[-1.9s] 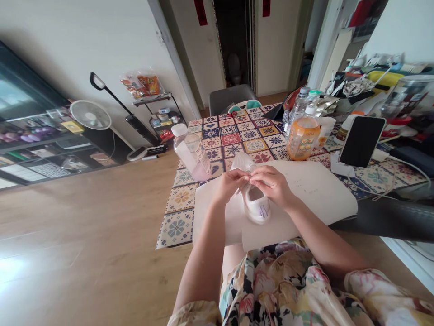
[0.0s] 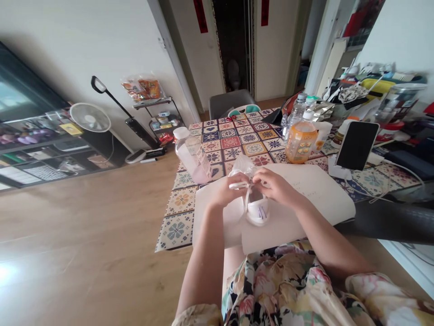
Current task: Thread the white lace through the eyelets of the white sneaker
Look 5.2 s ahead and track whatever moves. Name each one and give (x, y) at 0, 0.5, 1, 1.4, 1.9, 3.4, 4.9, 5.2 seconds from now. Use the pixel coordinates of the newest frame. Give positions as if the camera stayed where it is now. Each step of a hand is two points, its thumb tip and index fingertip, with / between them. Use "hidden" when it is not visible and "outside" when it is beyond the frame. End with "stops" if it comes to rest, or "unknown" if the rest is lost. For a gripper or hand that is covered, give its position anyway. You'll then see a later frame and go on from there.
white shoelace: (248, 186) (249, 181) (240, 180) (245, 177) (244, 178) (249, 182) (248, 175) (246, 178)
left hand: (255, 191)/(250, 190) (210, 169)/(218, 173) (250, 182)/(246, 179) (252, 181)/(243, 180) (245, 175)/(240, 178) (249, 188)/(242, 189) (247, 181)/(246, 182) (242, 183)/(243, 181)
right hand: (255, 186)/(255, 188) (282, 154)/(281, 163) (247, 182)/(243, 185) (247, 174)/(253, 184) (250, 182)/(247, 182) (267, 183)/(270, 193) (252, 177)/(248, 175) (251, 178)/(248, 176)

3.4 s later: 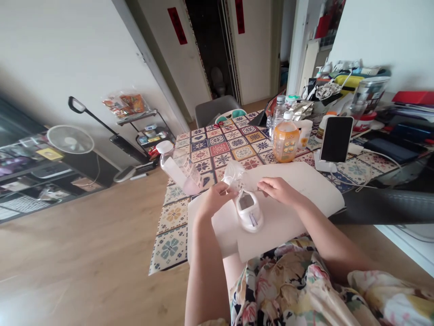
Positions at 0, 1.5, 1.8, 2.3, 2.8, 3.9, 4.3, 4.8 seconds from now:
left hand: (240, 193)/(234, 195) (236, 187)/(235, 188) (232, 190)/(233, 187) (236, 192)/(237, 190) (245, 188)/(237, 176) (241, 182)/(240, 182) (244, 179)/(239, 186) (234, 180)/(231, 186)
right hand: (257, 186)/(262, 195) (241, 182)/(237, 181) (240, 183)/(238, 182) (241, 183)/(238, 181) (242, 184)/(243, 182) (242, 183)/(242, 187) (244, 183)/(243, 186) (254, 201)/(257, 204)

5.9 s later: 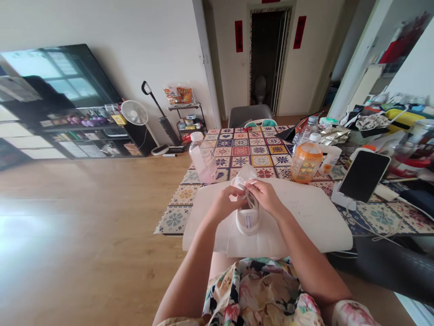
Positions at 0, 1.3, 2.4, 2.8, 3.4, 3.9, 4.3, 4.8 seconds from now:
left hand: (246, 201)/(245, 196) (249, 197)/(248, 197) (203, 184)/(209, 190) (250, 193)/(248, 194) (253, 195)/(250, 192) (248, 186)/(245, 189) (215, 177)/(212, 180) (229, 187)/(227, 190)
right hand: (246, 185)/(243, 190) (252, 194)/(249, 194) (305, 173)/(299, 177) (251, 198)/(246, 199) (252, 192)/(251, 191) (249, 193)/(246, 192) (286, 173)/(287, 178) (265, 194)/(267, 198)

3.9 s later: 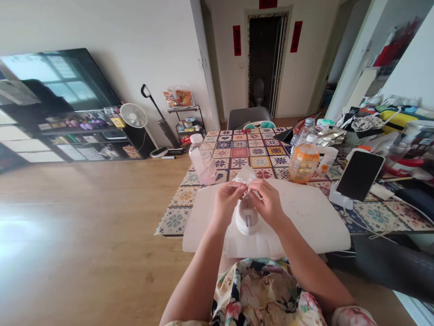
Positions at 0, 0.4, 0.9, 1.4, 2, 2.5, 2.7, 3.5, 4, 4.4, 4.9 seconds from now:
left hand: (248, 186)/(245, 190) (215, 178)/(212, 181) (229, 188)/(227, 191) (236, 200)/(236, 204) (238, 193)/(237, 198) (249, 190)/(247, 189) (252, 190)/(247, 182) (250, 188)/(249, 187) (251, 187)/(247, 192) (245, 184)/(241, 190) (241, 188)/(243, 190)
right hand: (249, 193)/(245, 192) (285, 173)/(285, 178) (264, 194)/(267, 198) (261, 200)/(262, 204) (252, 185)/(251, 185) (245, 188)/(247, 187) (245, 189)/(248, 188) (250, 188)/(250, 191) (251, 189)/(250, 192) (256, 203)/(257, 206) (254, 199)/(255, 198)

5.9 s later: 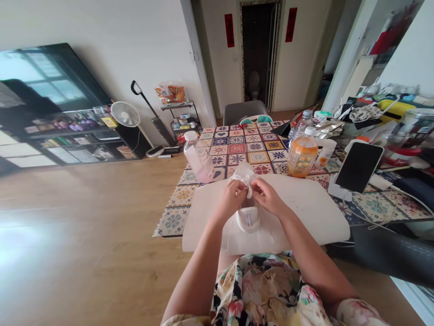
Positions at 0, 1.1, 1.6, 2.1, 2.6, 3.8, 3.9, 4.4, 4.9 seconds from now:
left hand: (246, 190)/(246, 192) (195, 182)/(204, 185) (253, 190)/(252, 186) (250, 186)/(250, 187) (245, 189)/(252, 188) (208, 179)/(210, 187) (217, 182)/(226, 194) (231, 198)/(230, 205) (244, 188)/(245, 192)
right hand: (249, 192)/(250, 192) (297, 164)/(287, 170) (249, 189)/(249, 195) (252, 187)/(247, 191) (251, 191)/(248, 193) (287, 181)/(284, 199) (274, 184)/(274, 203) (265, 195)/(267, 202) (249, 181)/(246, 185)

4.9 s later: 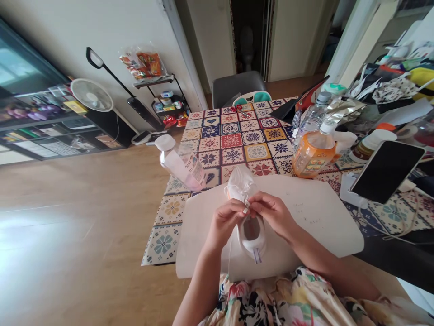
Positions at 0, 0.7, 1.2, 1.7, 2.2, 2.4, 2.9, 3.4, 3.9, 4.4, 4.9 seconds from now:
white shoelace: (245, 206) (246, 203) (246, 205) (247, 206) (246, 208) (248, 211) (248, 214) (252, 220) (248, 212) (249, 211) (258, 222)
left hand: (244, 213)/(247, 216) (248, 208)/(243, 207) (246, 208)/(243, 205) (246, 204)/(245, 205) (245, 203)/(242, 202) (243, 202)/(240, 201) (229, 201)/(230, 201) (244, 218)/(247, 212) (248, 216)/(246, 218) (195, 211)/(206, 225) (260, 220)/(254, 221)
right hand: (250, 204)/(247, 206) (250, 205)/(244, 206) (250, 208)/(246, 208) (251, 211)/(249, 205) (252, 221)/(252, 224) (259, 227)/(258, 231) (256, 219)/(254, 215) (275, 227)/(266, 236) (253, 217)/(246, 215) (319, 178)/(311, 187) (261, 228)/(255, 225)

